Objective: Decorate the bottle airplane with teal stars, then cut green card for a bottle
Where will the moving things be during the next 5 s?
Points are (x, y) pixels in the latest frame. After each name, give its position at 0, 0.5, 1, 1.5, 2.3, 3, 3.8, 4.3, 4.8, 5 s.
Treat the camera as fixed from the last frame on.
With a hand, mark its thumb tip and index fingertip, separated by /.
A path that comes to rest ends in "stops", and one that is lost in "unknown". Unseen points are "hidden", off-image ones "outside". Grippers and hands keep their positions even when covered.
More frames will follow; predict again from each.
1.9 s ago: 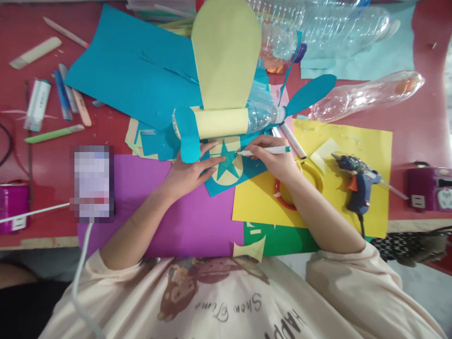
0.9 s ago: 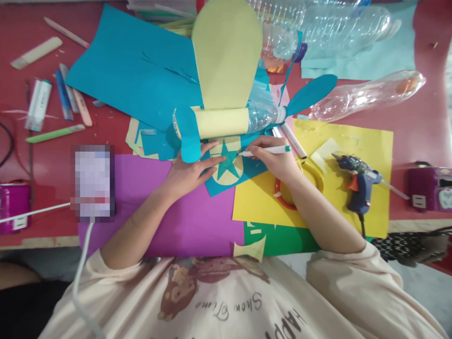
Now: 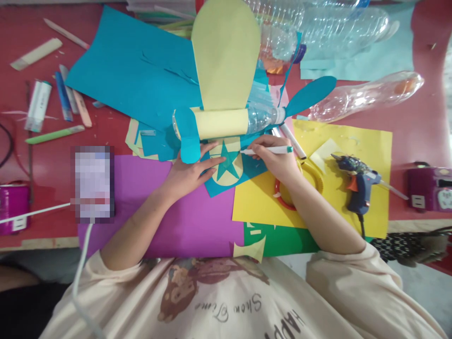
white marker with teal end: (267, 151) (264, 154) (261, 151) (245, 162) (243, 162) (244, 162) (245, 161) (246, 163) (248, 161) (249, 160)
left hand: (213, 168)/(223, 160) (213, 168)/(223, 159) (217, 171)/(222, 166) stops
right hand: (253, 147)/(249, 153) (250, 151)/(247, 157) (241, 151)/(242, 151) (228, 164)/(229, 161) (228, 165)/(227, 161) (228, 164)/(228, 163) (230, 163)/(229, 163) (232, 165)/(230, 165) (232, 162)/(232, 164) (233, 160)/(233, 161)

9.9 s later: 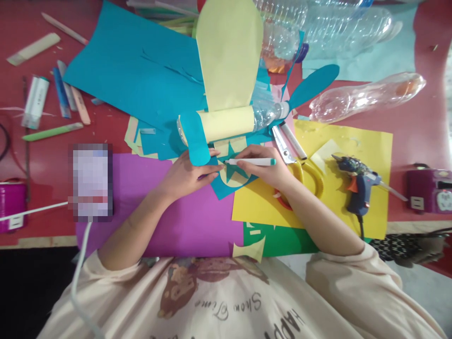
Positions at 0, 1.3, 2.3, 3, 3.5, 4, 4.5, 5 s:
bottle airplane with yellow wings and teal stars: (232, 121) (231, 117) (223, 113) (230, 119) stops
white marker with teal end: (251, 162) (278, 105) (246, 173) (288, 143) (262, 151) (257, 160) (264, 157) (271, 150)
left hand: (216, 173)/(222, 169) (217, 173)/(219, 169) (217, 178)/(212, 147) (185, 141)/(186, 124) (199, 154)/(207, 150) (212, 169)/(220, 160) (219, 176)/(225, 164) (219, 179)/(224, 168)
right hand: (236, 164)/(236, 164) (262, 131)/(263, 123) (222, 180)/(225, 172) (310, 121)/(260, 132) (277, 133)/(240, 147) (267, 144)/(238, 159) (278, 138)/(241, 153) (279, 136)/(251, 146)

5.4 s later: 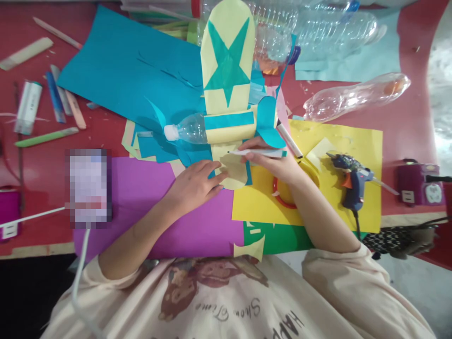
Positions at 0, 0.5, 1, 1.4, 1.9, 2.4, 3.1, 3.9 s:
white marker with teal end: (257, 153) (239, 160) (239, 161) (239, 162) (249, 160) (258, 159) (265, 157) (272, 163)
left hand: (219, 184)/(227, 174) (225, 187)/(226, 181) (225, 186)/(226, 182) (225, 186)/(225, 183) (223, 187)/(223, 184) (223, 187)/(223, 185) (225, 186)/(223, 185) (227, 191)/(227, 184)
right hand: (243, 155)/(239, 153) (227, 160)/(228, 161) (224, 164)/(226, 164) (228, 163)/(228, 166) (235, 160)/(239, 164) (247, 159)/(253, 164) (256, 154)/(264, 164) (254, 159)/(253, 165)

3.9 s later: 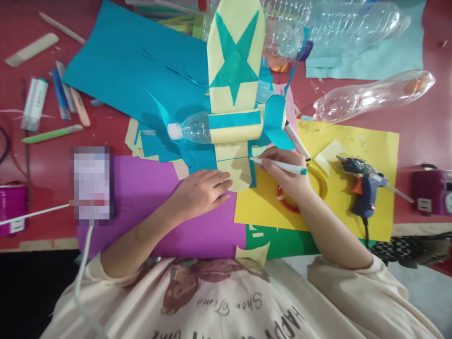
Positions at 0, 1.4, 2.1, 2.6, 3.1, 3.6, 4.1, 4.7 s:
white marker with teal end: (278, 165) (259, 185) (249, 195) (273, 169) (258, 159) (256, 157) (255, 161) (255, 170)
left hand: (230, 192)/(230, 185) (220, 178)/(222, 179) (219, 178)/(221, 180) (218, 178)/(224, 177) (217, 178)/(227, 177) (218, 179)/(227, 177) (218, 179)/(227, 178) (219, 179)/(224, 180)
right hand: (259, 160)/(257, 166) (243, 180)/(246, 187) (234, 193)/(233, 199) (250, 167)/(248, 170) (247, 160)/(246, 157) (247, 158)/(243, 154) (245, 161)/(242, 160) (244, 170)/(239, 170)

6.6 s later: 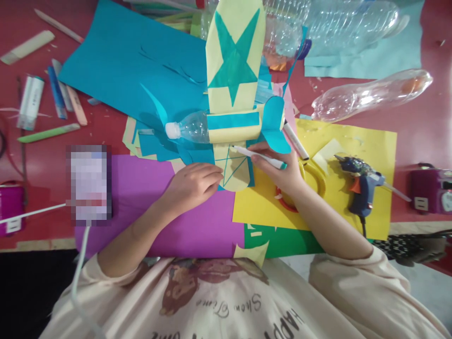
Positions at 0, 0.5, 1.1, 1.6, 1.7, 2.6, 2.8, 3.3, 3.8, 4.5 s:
white marker with teal end: (258, 156) (255, 156) (259, 161) (266, 166) (267, 167) (272, 170) (272, 170) (273, 162) (242, 168) (248, 172)
right hand: (250, 157)/(248, 154) (245, 158)/(243, 153) (249, 161)/(247, 160) (258, 165)/(259, 169) (259, 165)/(261, 170) (261, 170)/(266, 177) (261, 170)/(268, 177) (260, 154)/(260, 164) (232, 173)/(227, 169) (238, 174)/(234, 174)

